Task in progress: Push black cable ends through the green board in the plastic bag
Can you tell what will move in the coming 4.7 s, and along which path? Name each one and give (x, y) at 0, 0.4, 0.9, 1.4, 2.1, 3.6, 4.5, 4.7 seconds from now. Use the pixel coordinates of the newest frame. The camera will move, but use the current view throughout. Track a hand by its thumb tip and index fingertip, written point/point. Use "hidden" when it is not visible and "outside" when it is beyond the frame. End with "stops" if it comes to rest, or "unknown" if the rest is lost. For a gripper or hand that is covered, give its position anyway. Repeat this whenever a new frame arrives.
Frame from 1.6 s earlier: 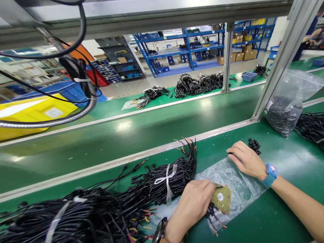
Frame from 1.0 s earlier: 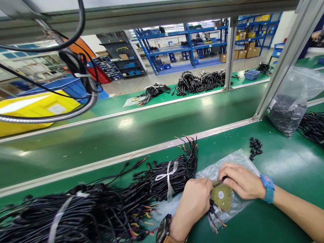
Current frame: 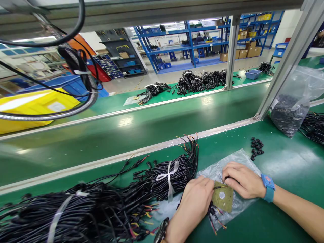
black cable with stripped wire ends: (216, 188) (215, 186) (215, 185) (213, 177) (215, 177) (214, 185) stops
small black rubber grommet: (226, 179) (227, 181) (227, 176) (228, 162) (227, 166) (217, 185) (218, 184) (218, 182)
left hand: (211, 189)/(213, 196) (211, 188)/(211, 197) (212, 186)/(210, 196) (211, 182)/(214, 182) (212, 183)/(214, 183) (214, 182)/(214, 194) (214, 183)/(214, 194) (213, 182)/(215, 191)
right hand: (227, 181)/(225, 183) (227, 185)/(226, 187) (226, 178)/(224, 182) (230, 162)/(225, 160) (227, 166)/(223, 166) (220, 187)/(217, 190) (219, 185)/(219, 188) (219, 185)/(217, 187)

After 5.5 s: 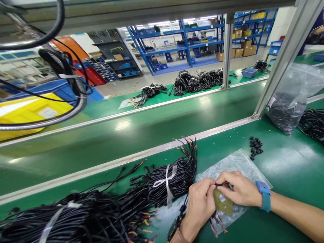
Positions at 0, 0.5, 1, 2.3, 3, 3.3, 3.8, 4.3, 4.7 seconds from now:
right hand: (220, 189)/(219, 189) (221, 186)/(220, 187) (220, 187)/(220, 188) (219, 188)/(219, 188) (217, 185)/(215, 183) (218, 185)/(217, 183) (219, 184)/(218, 186) (218, 182)/(218, 184) (220, 182)/(218, 183)

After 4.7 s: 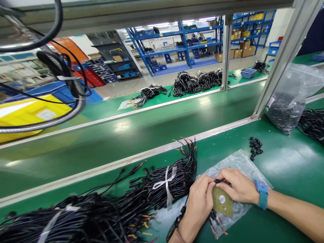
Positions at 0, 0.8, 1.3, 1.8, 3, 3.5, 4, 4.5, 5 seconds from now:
black cable with stripped wire ends: (214, 182) (214, 183) (212, 200) (214, 210) hidden hidden hidden hidden hidden
black cable with stripped wire ends: hidden hidden hidden hidden (191, 154) (217, 185) (216, 191) stops
small black rubber grommet: hidden hidden hidden hidden hidden hidden hidden (225, 170) (224, 178)
left hand: (212, 182)/(215, 189) (212, 182)/(214, 190) (215, 190)/(211, 205) (205, 180)/(203, 180) (199, 156)/(200, 156) (216, 187)/(219, 189) (210, 194)/(215, 197) (209, 190)/(212, 197) (210, 190)/(213, 197)
right hand: (220, 183)/(218, 184) (218, 186)/(217, 185) (249, 154)/(251, 156) (248, 156)/(249, 158) (229, 160)/(231, 165) (229, 160)/(230, 163) (229, 162)/(228, 163) (227, 172)/(222, 170) (224, 181)/(222, 181)

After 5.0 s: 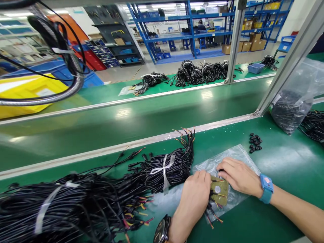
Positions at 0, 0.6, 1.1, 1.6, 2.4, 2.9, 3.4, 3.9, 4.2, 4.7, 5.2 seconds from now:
black cable with stripped wire ends: (213, 181) (212, 183) (210, 174) (211, 175) (212, 181) (211, 182) (212, 178) stops
small black rubber grommet: (220, 170) (221, 166) (221, 165) (221, 165) (218, 180) (214, 182) (215, 178) stops
right hand: (220, 173)/(218, 173) (222, 169)/(218, 169) (221, 166)/(218, 165) (222, 166)/(218, 164) (219, 184)/(217, 183) (216, 186)/(212, 188) (216, 182)/(215, 179) (216, 182)/(214, 183) (214, 182)/(213, 184) stops

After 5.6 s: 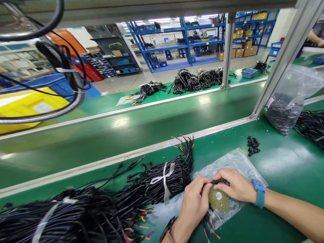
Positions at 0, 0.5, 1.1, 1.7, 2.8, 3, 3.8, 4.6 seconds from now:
black cable with stripped wire ends: (211, 182) (212, 184) (208, 193) (205, 214) hidden hidden hidden hidden
small black rubber grommet: (215, 182) (216, 184) (215, 192) (208, 206) (208, 206) hidden hidden hidden
black cable with stripped wire ends: hidden hidden hidden hidden (208, 170) (211, 173) (215, 188) (213, 189)
small black rubber grommet: hidden hidden hidden hidden (229, 155) (231, 153) (226, 157) (222, 181)
left hand: (209, 183)/(212, 189) (210, 184)/(212, 193) (209, 193)/(212, 196) (201, 178)/(200, 175) (200, 178)/(204, 172) (204, 180)/(208, 175) (211, 191)/(214, 194) (207, 192)/(209, 199)
right hand: (214, 186)/(214, 183) (214, 186)/(214, 188) (236, 148)/(236, 146) (249, 149)/(249, 150) (231, 157)/(229, 158) (232, 155)/(230, 156) (228, 160)/(225, 159) (222, 186)/(219, 185)

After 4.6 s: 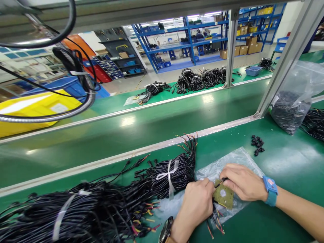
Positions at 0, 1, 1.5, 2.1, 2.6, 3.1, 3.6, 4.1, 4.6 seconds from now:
black cable with stripped wire ends: (216, 186) (214, 184) (215, 185) (216, 184) (216, 183) (216, 185) (213, 181) (209, 178) (210, 177)
small black rubber grommet: (224, 179) (224, 176) (225, 175) (224, 175) (224, 174) (225, 174) (226, 167) (225, 166) (223, 170)
left hand: (210, 189)/(212, 196) (211, 188)/(213, 189) (211, 186)/(213, 191) (210, 185)/(210, 192) (212, 183)/(211, 192) (211, 186)/(212, 192) (211, 183)/(211, 191) (207, 181)/(208, 188) (207, 182)/(209, 188)
right hand: (225, 184)/(222, 182) (225, 180)/(223, 179) (225, 178)/(223, 177) (224, 179)/(223, 178) (224, 178)/(223, 177) (224, 177)/(223, 177) (226, 170)/(224, 170) (225, 167)/(222, 166) (222, 173)/(223, 170)

